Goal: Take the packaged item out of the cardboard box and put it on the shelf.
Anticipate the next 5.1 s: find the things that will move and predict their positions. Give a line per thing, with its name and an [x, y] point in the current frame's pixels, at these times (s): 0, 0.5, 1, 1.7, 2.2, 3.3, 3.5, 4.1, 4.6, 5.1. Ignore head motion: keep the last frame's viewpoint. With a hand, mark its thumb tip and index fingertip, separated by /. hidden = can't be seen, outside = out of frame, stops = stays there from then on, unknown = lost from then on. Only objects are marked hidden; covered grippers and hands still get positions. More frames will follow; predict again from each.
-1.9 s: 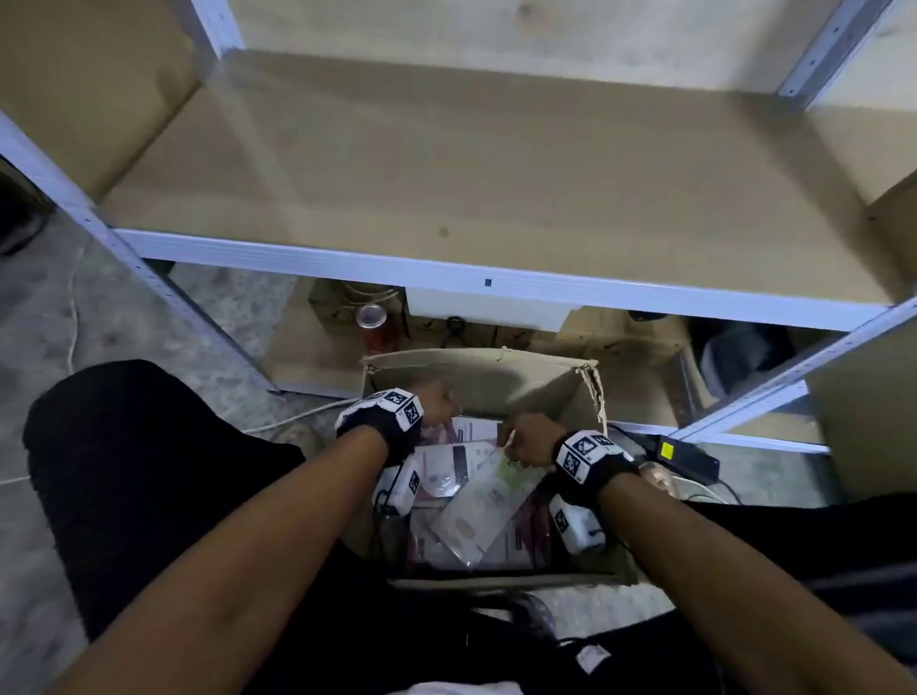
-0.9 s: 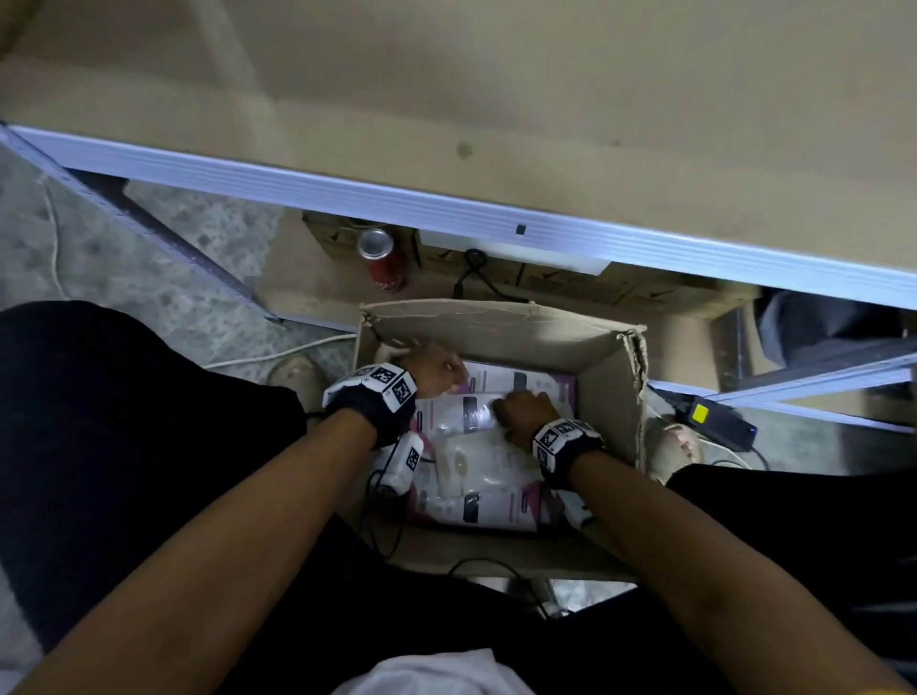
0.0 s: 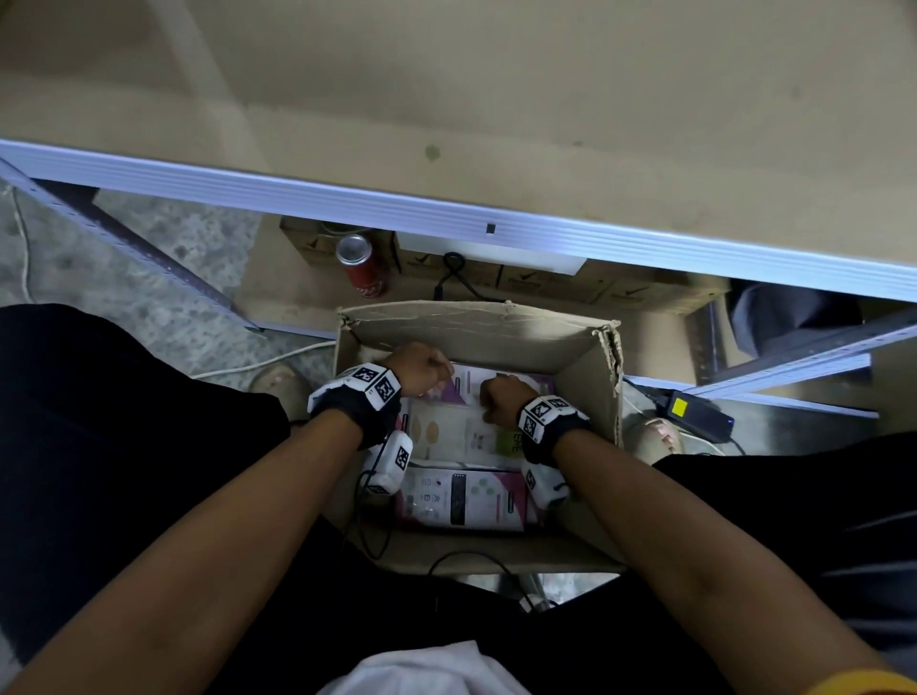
cream packet bunch with green label: [466, 434] [496, 391] [503, 385] [506, 377] [506, 376] [621, 336] [723, 261] outside outside outside
pink and white packet bunch: [466, 432] [480, 439] [481, 444] [487, 477] [469, 473] [469, 394] [454, 340] outside outside outside
left hand: [445, 370]/[451, 377] [457, 427]/[451, 432] [460, 471]/[465, 459] [480, 428]/[487, 426] [461, 431]/[466, 428] [460, 371]/[465, 352] [435, 277]/[441, 242] outside outside outside
right hand: [490, 411]/[492, 399] [534, 383]/[531, 378] [542, 377]/[539, 370] [538, 375]/[541, 354] [536, 377]/[538, 355] [650, 312]/[649, 279] [787, 236]/[780, 195] outside outside outside

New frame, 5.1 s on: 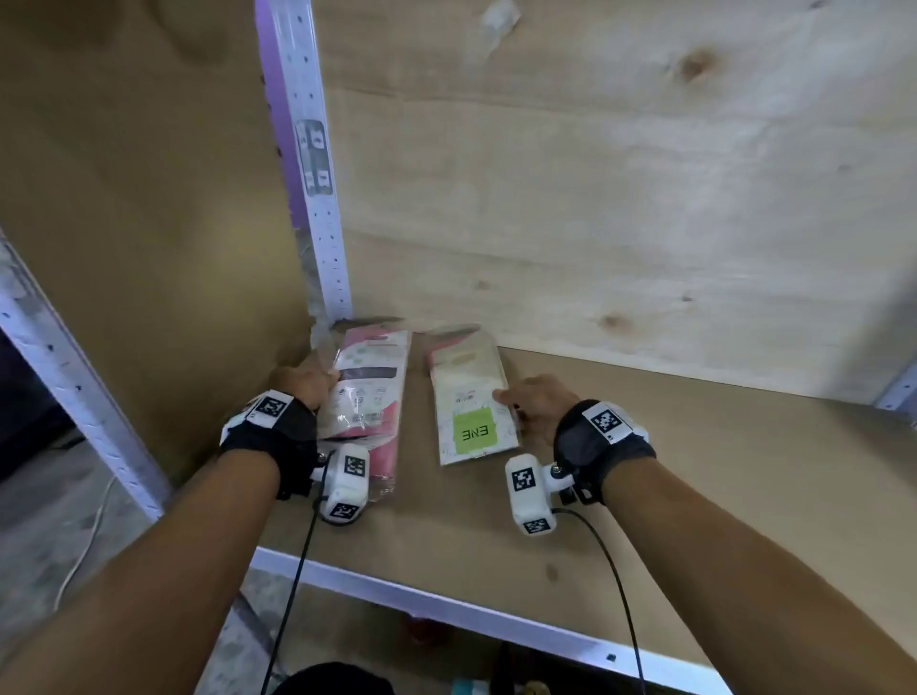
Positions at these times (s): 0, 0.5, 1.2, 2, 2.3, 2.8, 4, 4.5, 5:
cream packet bunch with green label: [470, 396] [431, 391] [434, 410] stops
pink and white packet bunch: [365, 390] [366, 375] [375, 444] stops
left hand: [336, 373]/[325, 377] [338, 359]/[339, 363] [419, 367]/[425, 370] outside outside outside outside outside outside
right hand: [492, 400]/[501, 402] [453, 397]/[467, 395] [542, 477]/[533, 468] outside outside outside outside outside outside

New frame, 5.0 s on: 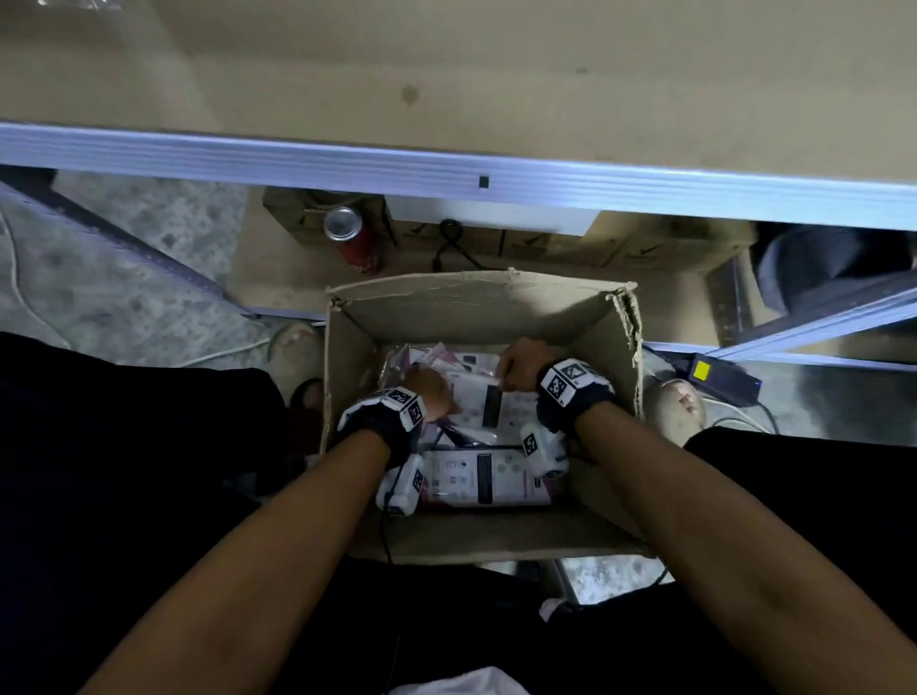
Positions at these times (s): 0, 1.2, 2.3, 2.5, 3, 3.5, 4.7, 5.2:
pink and white packet bunch: [484, 477] [488, 425] [504, 435] [513, 434] [481, 405] hidden outside outside
purple and white packet bunch: [490, 406] [506, 357] [513, 359] [529, 335] [638, 219] [756, 134] outside outside
left hand: [452, 402]/[443, 402] [468, 384]/[468, 386] [475, 381]/[485, 391] [493, 375]/[493, 369] [392, 312]/[393, 306] outside outside outside
right hand: [496, 376]/[501, 375] [541, 353]/[534, 347] [545, 323]/[541, 326] [573, 299]/[557, 298] [777, 203]/[757, 177] [891, 21]/outside outside outside

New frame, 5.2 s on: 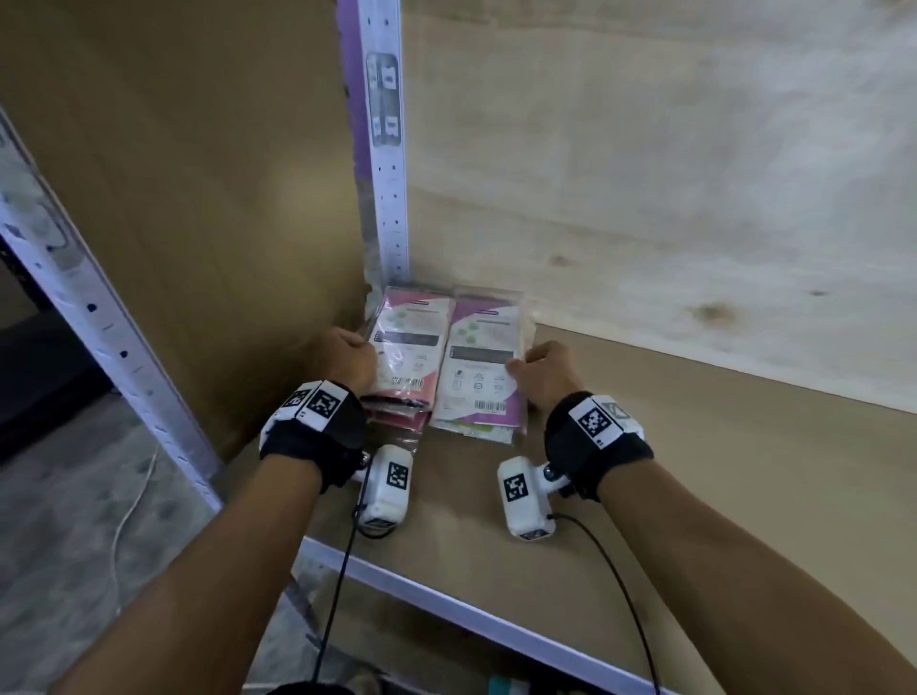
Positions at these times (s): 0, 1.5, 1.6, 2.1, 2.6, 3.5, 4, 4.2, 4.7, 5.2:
pink and white packet bunch: [407, 345] [399, 377] stops
purple and white packet bunch: [481, 363] [493, 420] stops
left hand: [358, 347]/[371, 346] outside outside outside outside outside outside outside outside outside
right hand: [506, 363]/[522, 360] outside outside outside outside outside outside outside outside outside

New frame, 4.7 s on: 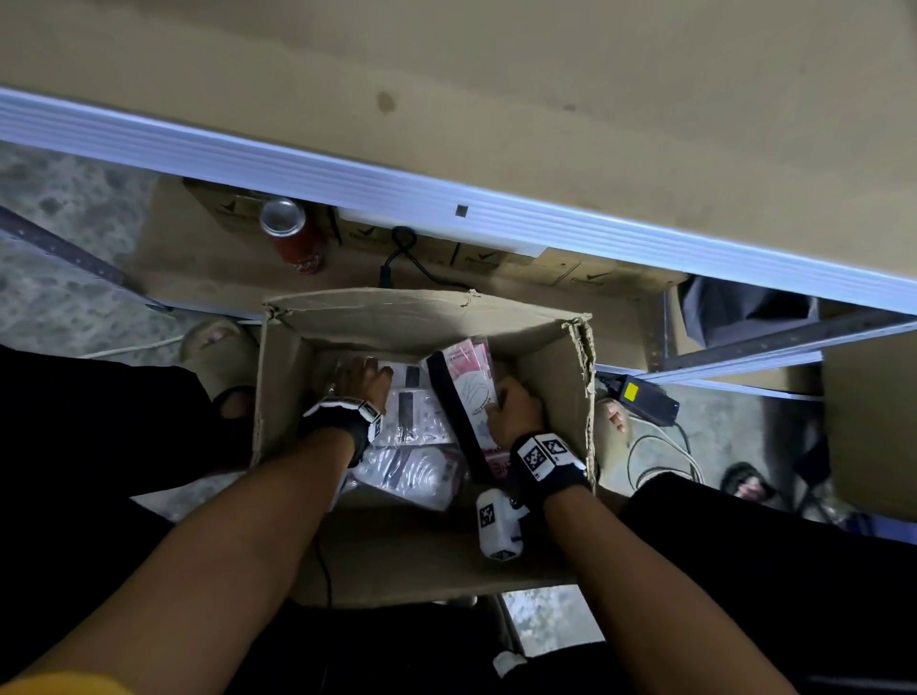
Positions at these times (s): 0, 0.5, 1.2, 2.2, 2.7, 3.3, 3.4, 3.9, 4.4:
black and pink packet bunch: [467, 406] [468, 404] [458, 393] outside outside outside outside outside outside
pink and white packet bunch: [405, 466] [402, 473] [408, 474] [442, 336] outside outside outside outside outside
left hand: [381, 400]/[380, 379] [379, 423]/[385, 433] [399, 425]/[398, 421] [292, 233]/[319, 225] outside outside outside outside outside
right hand: [494, 406]/[493, 403] [494, 398]/[498, 395] [490, 386]/[485, 379] outside outside outside outside outside outside

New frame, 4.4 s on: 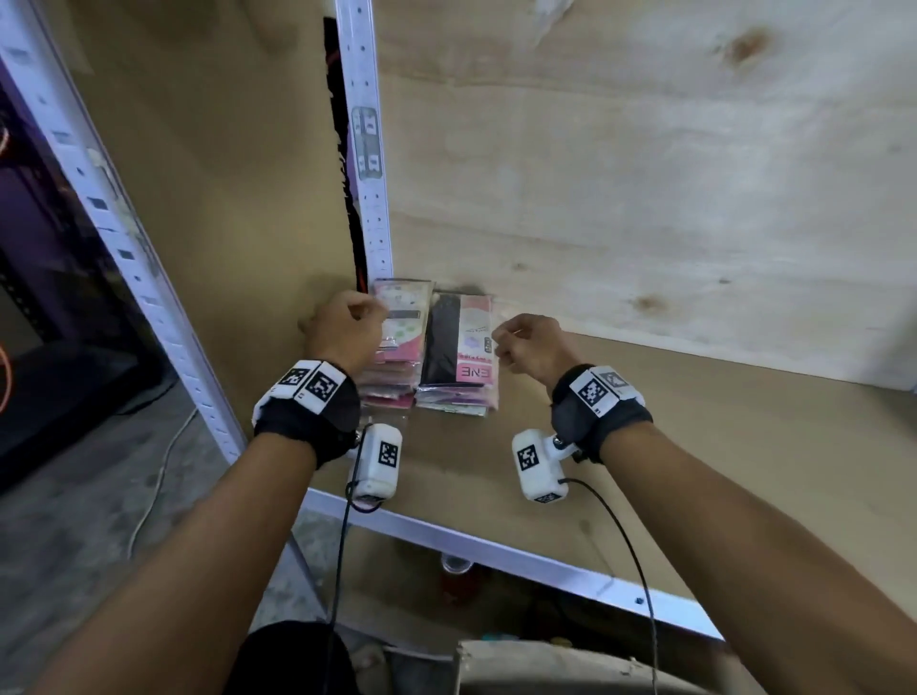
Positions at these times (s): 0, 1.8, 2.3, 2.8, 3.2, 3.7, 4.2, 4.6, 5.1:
left hand: [383, 301]/[384, 306] outside unknown
right hand: [499, 333]/[498, 341] outside unknown

